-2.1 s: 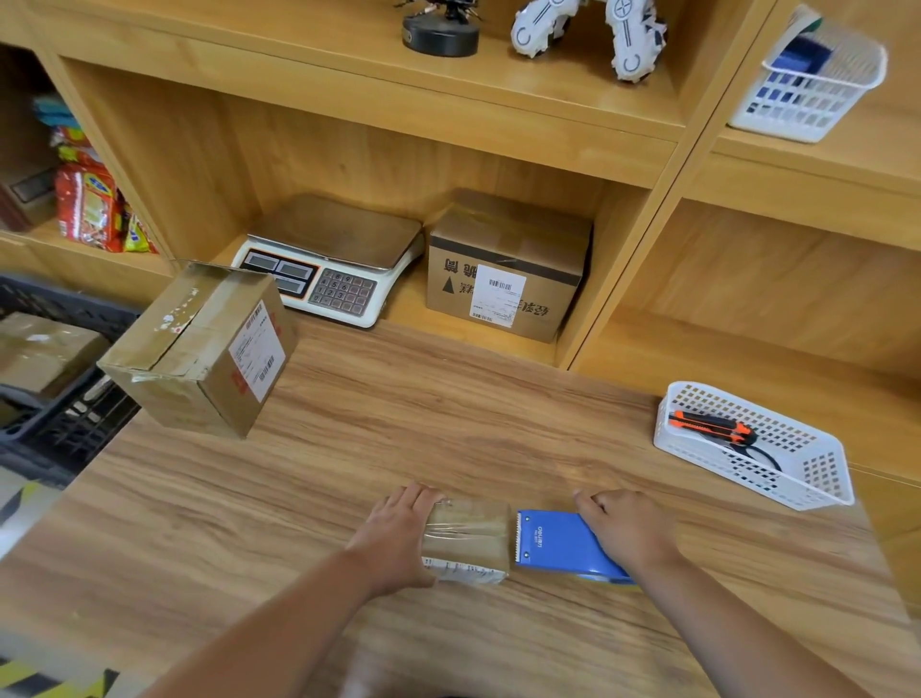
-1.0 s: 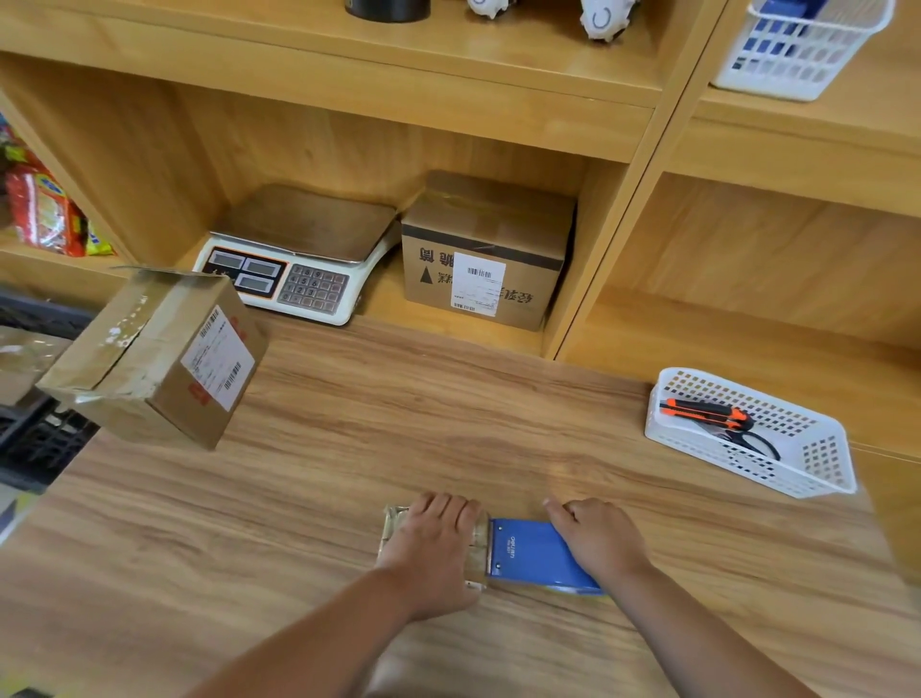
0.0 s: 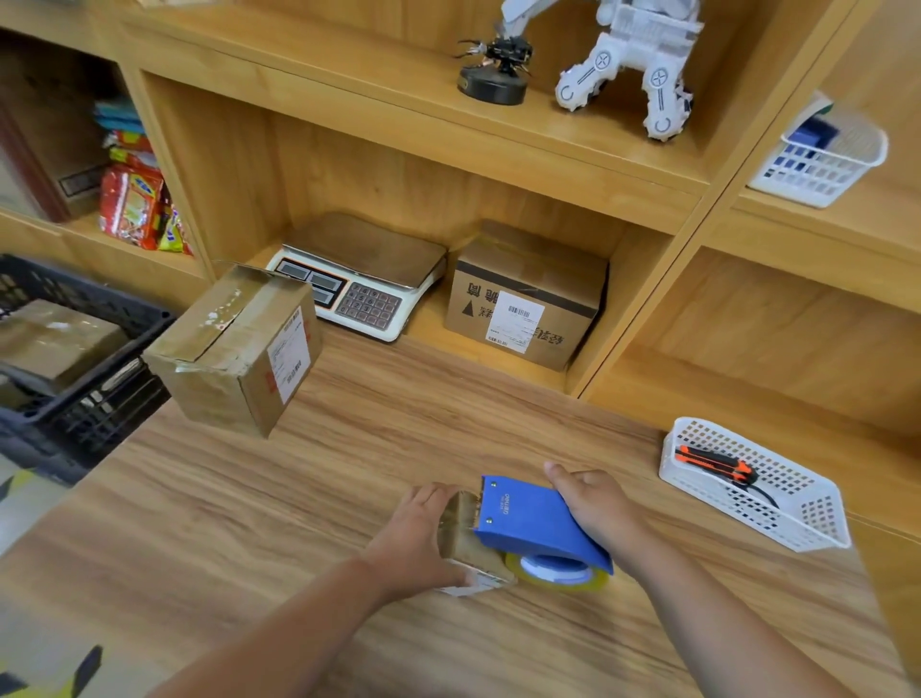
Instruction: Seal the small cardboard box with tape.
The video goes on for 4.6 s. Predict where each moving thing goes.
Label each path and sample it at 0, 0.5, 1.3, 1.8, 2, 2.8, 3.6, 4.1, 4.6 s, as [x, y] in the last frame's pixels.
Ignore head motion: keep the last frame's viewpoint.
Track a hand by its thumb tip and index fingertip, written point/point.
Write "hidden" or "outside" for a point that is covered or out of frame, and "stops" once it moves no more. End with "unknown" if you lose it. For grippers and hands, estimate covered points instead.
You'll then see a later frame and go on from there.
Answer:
small cardboard box: [463, 544] [437, 550] [434, 553] [439, 554] [438, 553] [446, 542] [463, 550] [463, 552] [444, 548]
blue tape dispenser: [541, 531] [494, 514] [480, 515] [474, 507] [464, 493] [570, 520] [579, 525] [581, 525] [549, 530]
left hand: [476, 572]/[462, 475] [443, 565]/[440, 488] [431, 560]/[431, 475] [428, 559]/[430, 477] [431, 562]/[430, 486] [434, 564]/[441, 483] [510, 580]/[512, 484] [509, 565]/[509, 511] [465, 557]/[477, 511]
right hand: [542, 458]/[579, 501] [474, 487]/[511, 502] [505, 544]/[490, 499] [490, 527]/[483, 490] [481, 512]/[474, 477] [588, 552]/[567, 508] [600, 562]/[576, 512] [609, 566]/[580, 512] [578, 573]/[550, 519]

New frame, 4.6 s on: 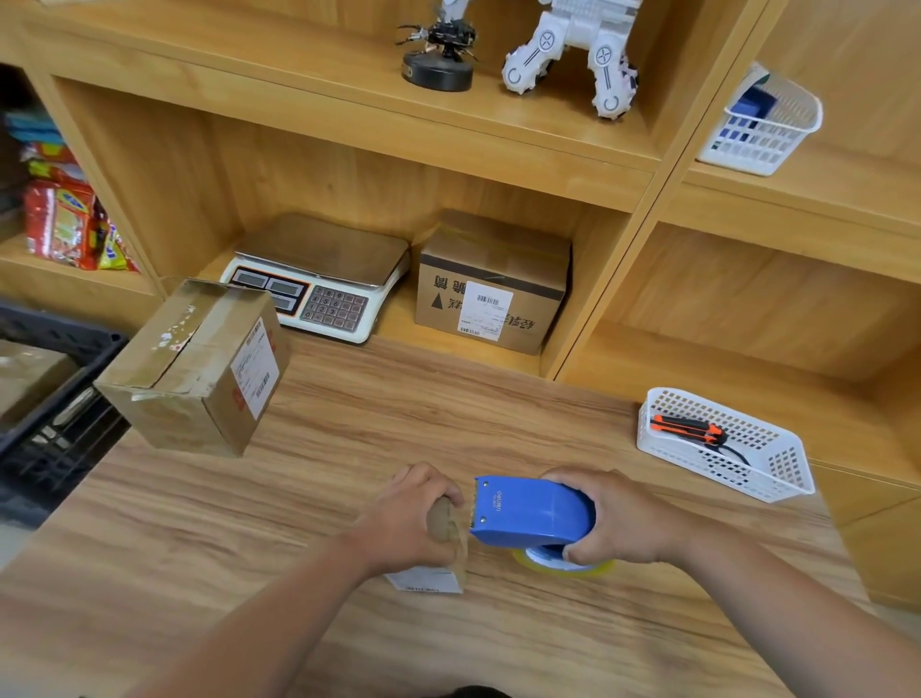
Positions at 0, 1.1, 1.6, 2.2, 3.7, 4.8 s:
small cardboard box: [435, 547] [378, 549] [398, 551] [400, 555] [414, 547] [459, 554]
blue tape dispenser: [537, 517] [438, 524] [452, 528] [437, 524] [504, 547] [502, 513]
left hand: [456, 553]/[464, 506] [331, 553]/[355, 503] [389, 579]/[390, 467] [384, 582]/[391, 493] [456, 583]/[452, 479] [465, 567]/[463, 494]
right hand: [568, 555]/[536, 506] [458, 551]/[451, 511] [465, 557]/[461, 513] [454, 555]/[447, 512] [528, 576]/[514, 538] [523, 549]/[504, 500]

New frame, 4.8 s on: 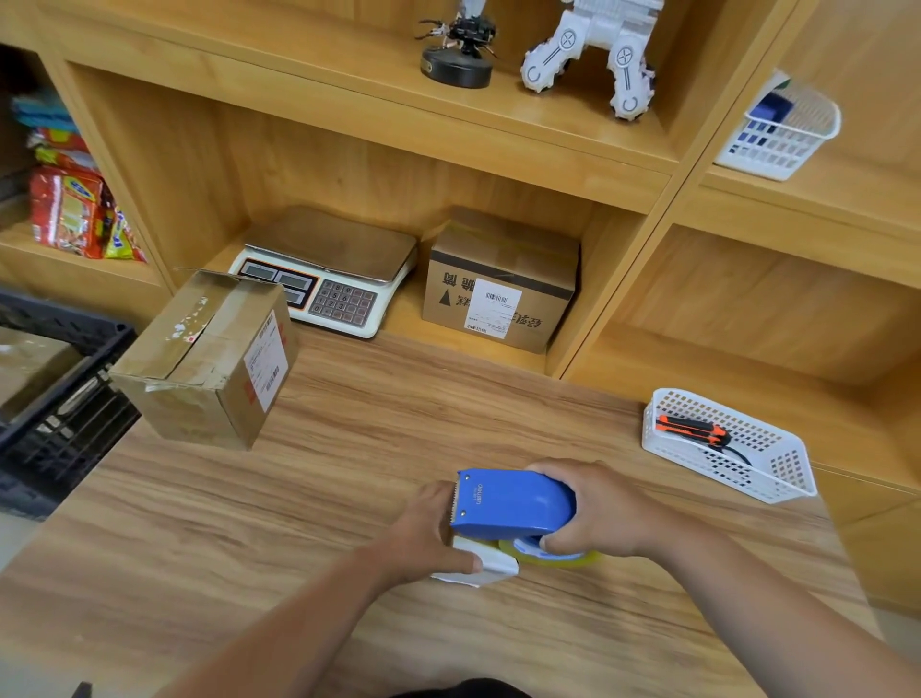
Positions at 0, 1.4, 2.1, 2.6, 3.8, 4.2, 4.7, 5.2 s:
blue tape dispenser: [518, 509] [565, 548] [582, 543] [594, 555] [565, 564] [573, 567] [575, 565] [616, 533]
left hand: [479, 562]/[476, 490] [465, 553]/[475, 480] [495, 558]/[503, 482] [510, 565]/[510, 485] [517, 513]/[512, 524] [519, 514]/[512, 524] [520, 520]/[513, 525] [509, 513]/[508, 525]
right hand: [540, 545]/[520, 497] [579, 581]/[571, 537] [586, 580]/[583, 536] [615, 588]/[595, 536] [578, 586]/[581, 548] [582, 587]/[588, 551] [579, 578]/[583, 546] [600, 569]/[625, 509]

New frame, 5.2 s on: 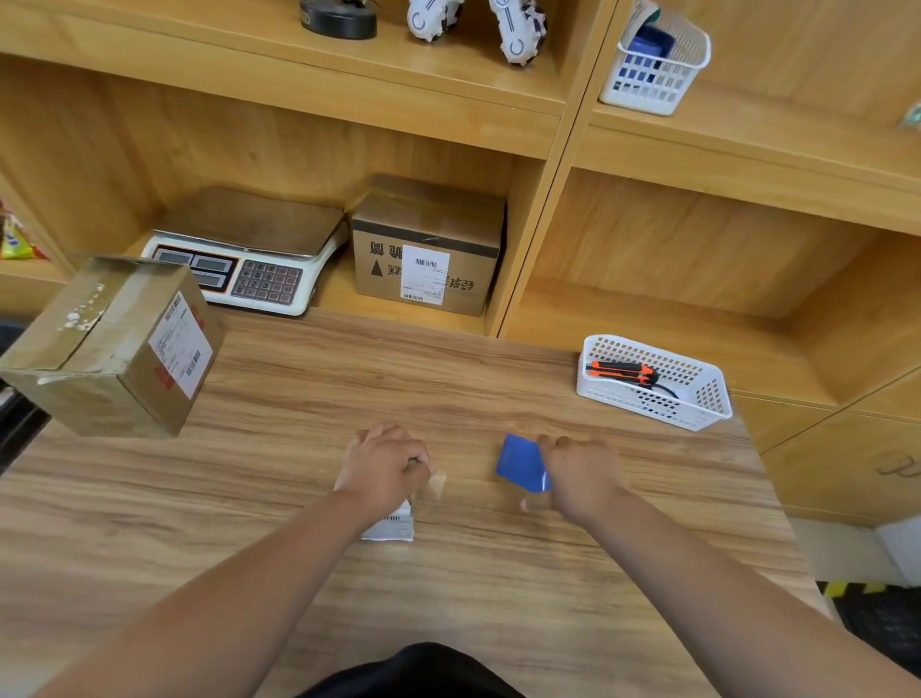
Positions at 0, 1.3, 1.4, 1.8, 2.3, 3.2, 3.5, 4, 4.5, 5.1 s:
small cardboard box: [389, 502] [392, 502] [393, 500] [395, 496] [391, 489] [381, 484] [381, 486] [385, 486] stops
blue tape dispenser: [535, 468] [551, 501] stops
left hand: [430, 461]/[429, 472] [409, 443]/[428, 407] [401, 446]/[420, 403] [389, 451]/[408, 403] [381, 447]/[408, 405] [388, 470]/[366, 412] [389, 501]/[365, 431] [386, 462]/[385, 441] [363, 447]/[383, 442] [363, 443]/[381, 443]
right hand: [519, 501]/[543, 445] [435, 477]/[431, 498] [428, 475]/[425, 498] [430, 481]/[425, 482] [435, 480]/[435, 454] [405, 462]/[422, 480] [381, 480]/[407, 437] [384, 454]/[390, 452] [370, 446]/[395, 455] [383, 498]/[401, 433]

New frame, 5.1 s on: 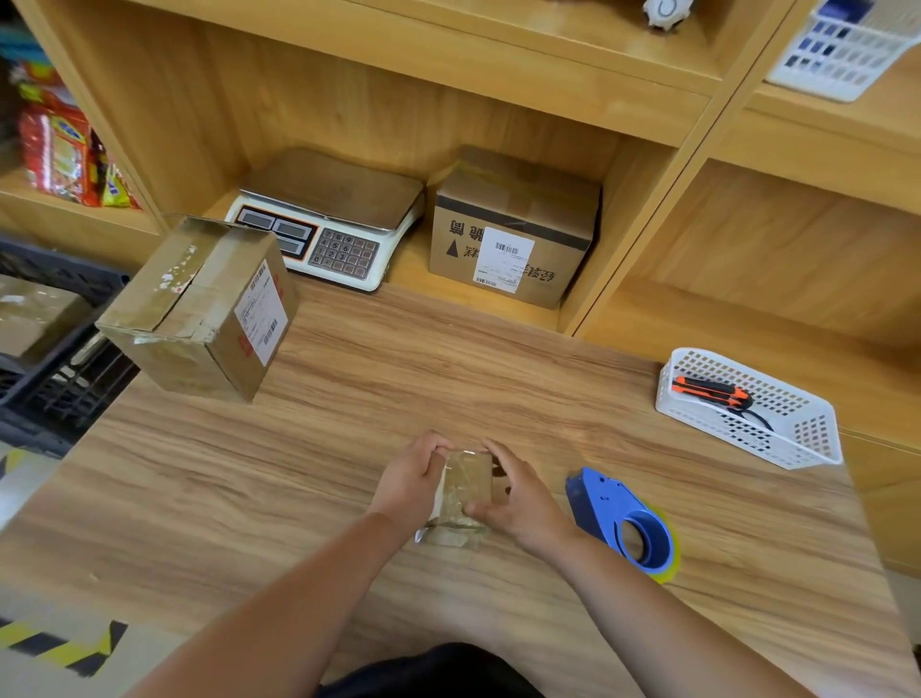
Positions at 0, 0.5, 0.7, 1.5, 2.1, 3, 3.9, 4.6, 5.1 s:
small cardboard box: [462, 494] [448, 488] [444, 492] [445, 490] [450, 491] [452, 491] [441, 482] stops
left hand: [439, 445]/[456, 448] [399, 498]/[414, 496] [388, 459]/[393, 449] [409, 475]/[405, 452] [429, 467]/[410, 461] [419, 463]/[399, 449] [393, 465]/[404, 459] [418, 462]/[429, 450] [422, 463]/[433, 455]
right hand: [455, 508]/[476, 438] [446, 524]/[485, 442] [445, 521]/[458, 439] [443, 481]/[496, 457] [441, 469]/[504, 466] [492, 462]/[485, 482] [495, 452]/[477, 475] [427, 471]/[458, 463] [471, 447]/[466, 472]

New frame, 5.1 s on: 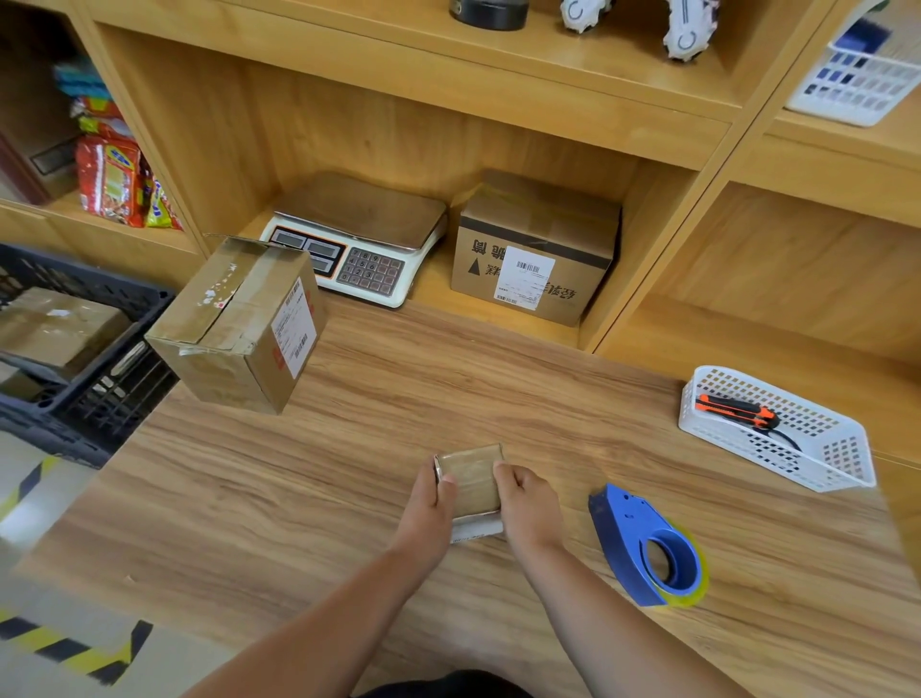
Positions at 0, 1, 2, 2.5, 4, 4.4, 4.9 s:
small cardboard box: [471, 489] [476, 490] [438, 499] [432, 487] [414, 487] stops
left hand: [449, 476]/[459, 468] [452, 457]/[440, 458] [390, 474]/[388, 474] [380, 451]/[389, 468] [386, 462]/[384, 463] [381, 459]/[369, 451] [382, 460]/[372, 452]
right hand: [497, 461]/[492, 485] [506, 450]/[493, 490] [437, 481]/[469, 486] [402, 483]/[485, 465] [422, 460]/[455, 474] [473, 460]/[458, 485] [465, 465]/[452, 487]

